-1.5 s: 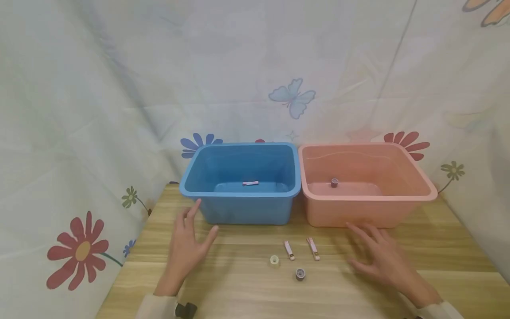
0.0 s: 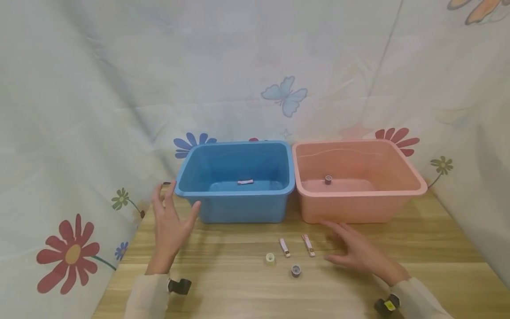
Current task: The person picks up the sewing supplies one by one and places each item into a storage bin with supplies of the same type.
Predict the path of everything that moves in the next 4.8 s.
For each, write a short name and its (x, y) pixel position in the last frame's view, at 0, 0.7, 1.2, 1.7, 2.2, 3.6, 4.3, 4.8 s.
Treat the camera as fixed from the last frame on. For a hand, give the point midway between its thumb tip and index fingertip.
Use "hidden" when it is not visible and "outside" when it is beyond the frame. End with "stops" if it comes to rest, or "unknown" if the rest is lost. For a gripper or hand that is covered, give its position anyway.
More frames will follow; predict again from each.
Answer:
right hand: (316, 236) (304, 239) (302, 238) (299, 239) (299, 240) stops

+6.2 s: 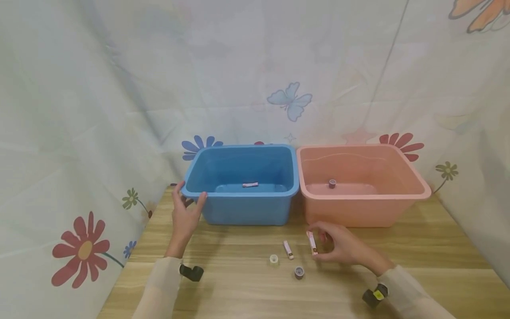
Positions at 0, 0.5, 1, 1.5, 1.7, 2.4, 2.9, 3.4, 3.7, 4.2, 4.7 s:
small pink and white needle pack: (312, 243) (312, 242) (310, 239) (310, 236) (309, 233) (310, 230) (310, 225) (309, 222) (309, 218) (308, 206) (306, 198)
right hand: (303, 241) (303, 240) (301, 238) (300, 235) (300, 233) (300, 230) (301, 226) (300, 222) (300, 218) (298, 207) (296, 199)

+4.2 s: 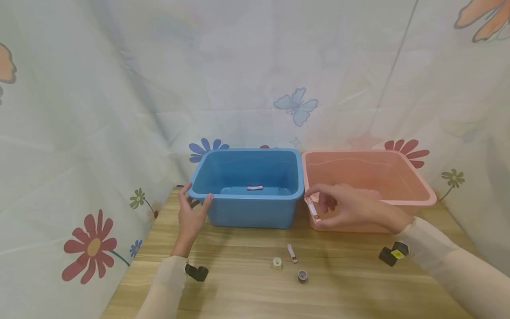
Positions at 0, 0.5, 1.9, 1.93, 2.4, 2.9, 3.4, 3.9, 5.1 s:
small pink and white needle pack: (312, 209) (310, 201) (300, 180) (300, 180) (297, 175) (294, 171) (289, 167) (286, 165) (273, 155)
right hand: (303, 210) (301, 202) (293, 184) (292, 183) (289, 178) (285, 173) (282, 169) (278, 167) (267, 157)

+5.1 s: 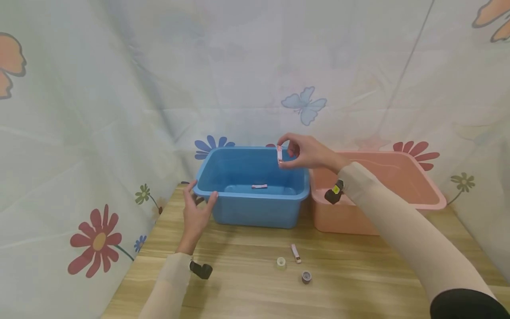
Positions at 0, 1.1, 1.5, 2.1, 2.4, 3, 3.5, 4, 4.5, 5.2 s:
small pink and white needle pack: (280, 154) (268, 148) (266, 149) (261, 149) (259, 150) (256, 153) (254, 154) (254, 154) (253, 155) (257, 188)
right hand: (273, 156) (262, 149) (260, 150) (254, 151) (252, 152) (250, 154) stops

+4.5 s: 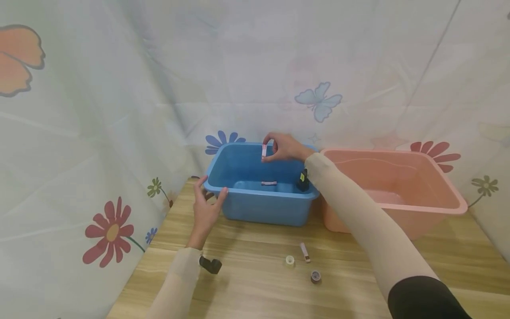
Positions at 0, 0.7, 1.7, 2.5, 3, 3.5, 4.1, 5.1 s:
small pink and white needle pack: (265, 152) (268, 185) stops
right hand: (258, 153) (257, 150) (260, 147) (262, 147) (264, 147) (267, 147) (270, 149) (274, 154)

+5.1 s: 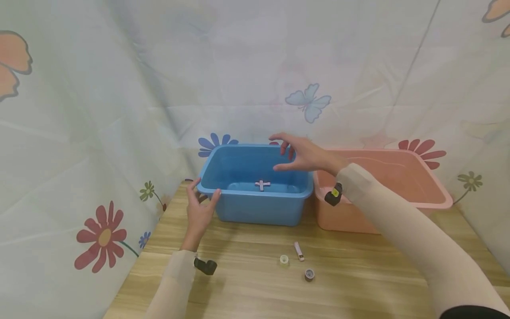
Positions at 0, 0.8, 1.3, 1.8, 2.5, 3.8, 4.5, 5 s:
right hand: (266, 155) (269, 158) (271, 162) (276, 167) (286, 175) (299, 194) (301, 205) (304, 212)

